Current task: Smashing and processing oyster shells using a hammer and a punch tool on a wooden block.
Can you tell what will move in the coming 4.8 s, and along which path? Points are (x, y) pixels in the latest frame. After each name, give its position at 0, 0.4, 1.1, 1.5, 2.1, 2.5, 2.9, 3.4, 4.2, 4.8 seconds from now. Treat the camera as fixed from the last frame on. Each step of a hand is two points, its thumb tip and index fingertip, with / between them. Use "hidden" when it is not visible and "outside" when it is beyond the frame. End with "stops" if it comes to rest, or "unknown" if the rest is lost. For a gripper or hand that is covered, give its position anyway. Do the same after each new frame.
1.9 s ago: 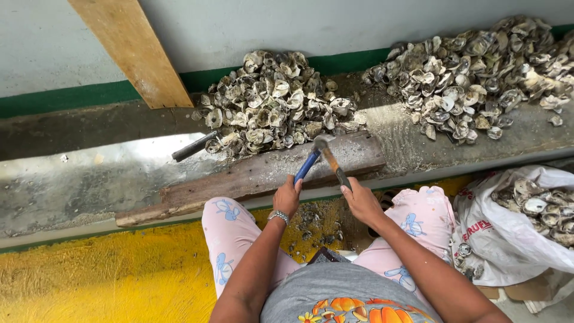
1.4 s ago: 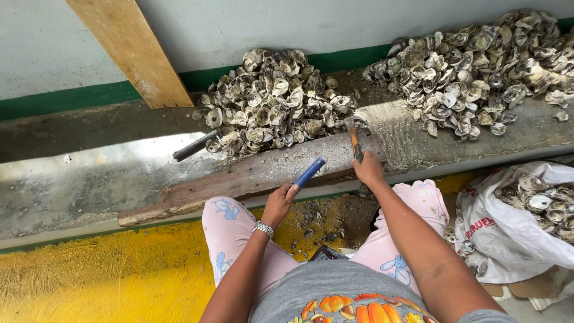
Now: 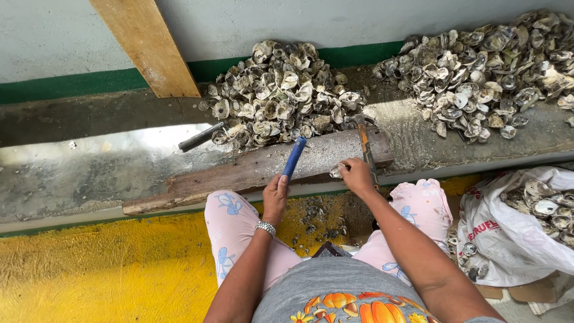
blue-handled punch tool: (292, 160) (314, 174) (282, 162) (284, 160) (284, 155) (287, 155) (285, 154) (300, 160) stops
pale gray oyster shell: hidden hidden hidden hidden hidden (335, 111) (336, 121) (319, 154) stops
left hand: (290, 182)/(292, 185) (300, 188)/(299, 186) (273, 176)/(280, 186) (282, 174)/(285, 183) (285, 169)/(287, 175) (288, 169)/(289, 176) (285, 168)/(288, 173) (292, 171)/(294, 178) (297, 172)/(293, 173) (298, 172)/(295, 175)
right hand: (340, 170)/(339, 164) (337, 169)/(336, 163) (503, 170)/(495, 173) (405, 153)/(401, 149) (335, 133)/(334, 129) (334, 124)/(338, 112) (347, 128)/(347, 119) (359, 169)/(371, 151) (355, 177)/(362, 165) (349, 168)/(356, 167)

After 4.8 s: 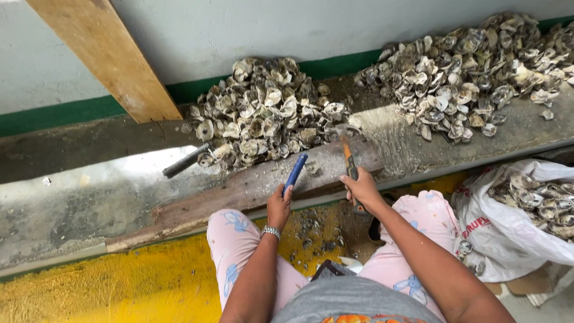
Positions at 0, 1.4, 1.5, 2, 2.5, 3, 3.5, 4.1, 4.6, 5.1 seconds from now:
claw hammer with orange and black handle: (350, 161) (356, 147) stops
blue-handled punch tool: (294, 174) (308, 184) (291, 175) (255, 169) (255, 170) (263, 167) (257, 170) (259, 171) (259, 170) (276, 167)
pale gray oyster shell: (311, 168) (336, 175) (352, 175) hidden hidden hidden hidden hidden hidden hidden
cream-white oyster shell: (289, 107) (289, 107) (289, 107) (289, 107) (289, 107) (270, 93) (283, 91) (302, 96) stops
gray mottled oyster shell: hidden hidden hidden hidden hidden hidden hidden (293, 121) (303, 111) (307, 170)
left hand: (291, 187)/(288, 190) (297, 197)/(295, 196) (288, 193)/(288, 194) (257, 185)/(264, 190) (263, 184)/(264, 190) (270, 183)/(270, 189) (265, 184)/(268, 190) (267, 184)/(268, 190) (267, 184)/(269, 190) (276, 183)/(277, 188)
right hand: (342, 179)/(348, 177) (339, 174)/(338, 171) (354, 174)/(355, 166) (453, 166)/(453, 165) (327, 142)/(324, 141) (283, 108)/(276, 100) (292, 109)/(279, 100) (292, 122)/(291, 113) (307, 110)/(305, 106) (318, 167)/(319, 159)

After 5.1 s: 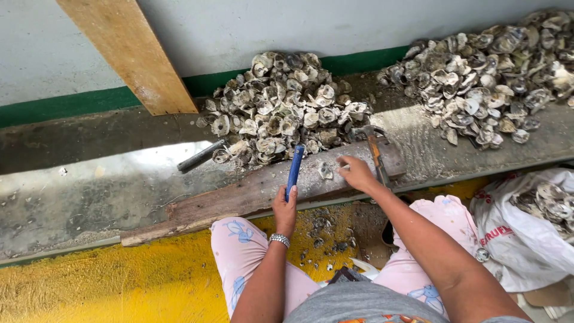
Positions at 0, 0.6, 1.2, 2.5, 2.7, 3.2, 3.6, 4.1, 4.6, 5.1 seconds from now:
claw hammer with orange and black handle: (377, 157) (375, 162) (377, 183) (373, 160) stops
blue-handled punch tool: (294, 170) (315, 183) (319, 181) (286, 170) (287, 170) (280, 172) (275, 172) (278, 170) stops
gray mottled oyster shell: (326, 170) (326, 170) (326, 170) (328, 157) (332, 163) (331, 175) (449, 177) hidden hidden hidden
left hand: (293, 187)/(294, 191) (311, 196)/(305, 201) (316, 196)/(307, 197) (288, 185)/(290, 195) (289, 186)/(291, 193) (284, 187)/(285, 196) (280, 187)/(283, 196) (282, 185)/(286, 192) stops
right hand: (338, 171)/(338, 162) (371, 176)/(376, 182) (377, 213)/(384, 195) (328, 163)/(336, 148) (333, 170)/(334, 161) (332, 181)/(332, 179) (440, 187)/(445, 172) (406, 174)/(402, 169) (324, 129)/(322, 108) (344, 121)/(339, 114)

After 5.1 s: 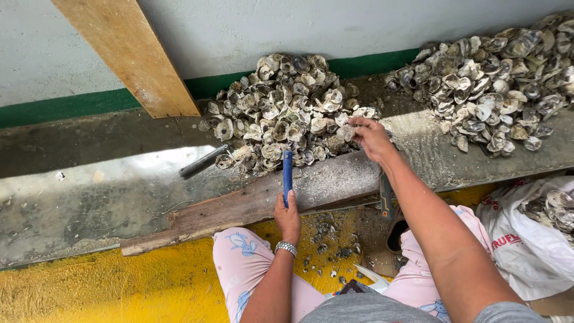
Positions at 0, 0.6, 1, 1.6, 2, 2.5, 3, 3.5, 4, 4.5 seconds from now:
claw hammer with orange and black handle: (384, 184) (384, 184) (391, 180) (391, 192) (373, 184) (380, 168) stops
blue-handled punch tool: (288, 175) (301, 177) (322, 187) (321, 183) (323, 183) (331, 188) (328, 187) (311, 187) (276, 180) (286, 175)
round dark-rimmed oyster shell: (347, 132) (334, 187) (334, 187) (334, 187) (334, 187) (345, 191) (355, 185) (429, 187) hidden hidden
left hand: (291, 191)/(293, 198) (299, 193)/(299, 196) (316, 199)/(312, 201) (317, 196)/(311, 197) (319, 197)/(310, 196) (323, 204)/(322, 204) (323, 205)/(321, 202) (308, 206)/(309, 205) (278, 197)/(286, 201) (285, 194)/(290, 200)
right hand: (354, 128)/(350, 121) (354, 194)/(347, 191) (377, 187)/(381, 189) (389, 222)/(397, 201) (375, 213)/(378, 203) (367, 183)/(380, 177) (355, 189)/(356, 197) (427, 197)/(426, 196) (453, 189)/(452, 185) (337, 152)/(335, 137)

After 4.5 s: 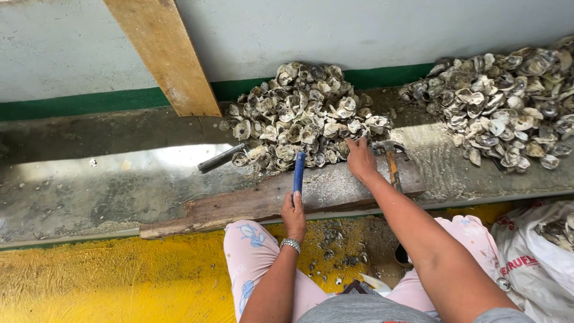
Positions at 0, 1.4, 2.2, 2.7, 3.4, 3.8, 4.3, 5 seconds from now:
claw hammer with orange and black handle: (393, 169) (389, 178) (379, 199) (374, 193) (383, 177) (387, 168) stops
blue-handled punch tool: (299, 174) (321, 184) (323, 193) (323, 193) (323, 195) (339, 204) (311, 184) (284, 179)
small cupped oyster shell: (355, 141) (340, 180) (340, 180) (340, 180) (340, 180) (364, 192) (391, 194) hidden
left hand: (297, 192)/(302, 198) (313, 199)/(313, 205) (315, 206)/(312, 208) (318, 209)/(312, 210) (315, 208)/(311, 215) (325, 216)/(318, 218) (305, 203)/(304, 206) (284, 195)/(292, 203)
right hand: (351, 155)/(348, 140) (385, 203)/(401, 191) (384, 233)/(385, 223) (380, 235)/(383, 222) (380, 193)/(385, 197) (362, 192)/(366, 187) (395, 194)/(396, 191) (500, 208)/(498, 204)

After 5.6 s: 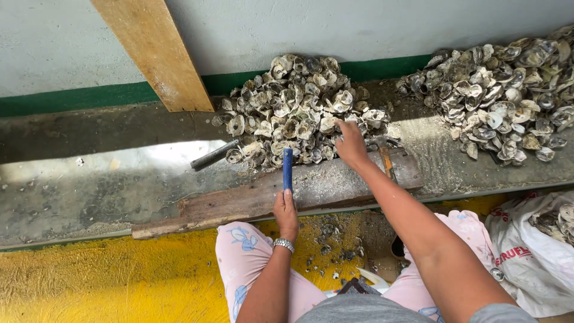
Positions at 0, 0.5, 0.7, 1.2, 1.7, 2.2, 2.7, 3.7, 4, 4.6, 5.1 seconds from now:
claw hammer with orange and black handle: (387, 164) (387, 164) (387, 164) (386, 167) (396, 171) (367, 178) (388, 170) (397, 182) stops
blue-handled punch tool: (288, 171) (288, 169) (290, 169) (319, 175) (331, 179) (330, 175) (337, 186) (354, 205) (295, 179) (287, 181) (283, 180)
round white oyster shell: (340, 126) (339, 121) (337, 137) (336, 172) (336, 172) (336, 172) (348, 184) (366, 198) (460, 178) hidden hidden
left hand: (287, 190)/(292, 200) (288, 188)/(294, 195) (288, 188)/(294, 196) (310, 190)/(311, 200) (323, 191)/(319, 195) (323, 191)/(318, 192) (325, 199)/(323, 205) (343, 218)/(339, 216) (291, 203)/(296, 210) (294, 198)/(293, 206) (289, 196)/(289, 204)
right hand: (339, 141)/(334, 126) (342, 122)/(339, 114) (342, 140)/(339, 135) (382, 185)/(397, 171) (394, 198)/(404, 187) (379, 202)/(385, 181) (383, 187)/(390, 185) (372, 199)/(373, 202) (473, 187)/(470, 185) (391, 173)/(388, 168) (330, 108)/(330, 99)

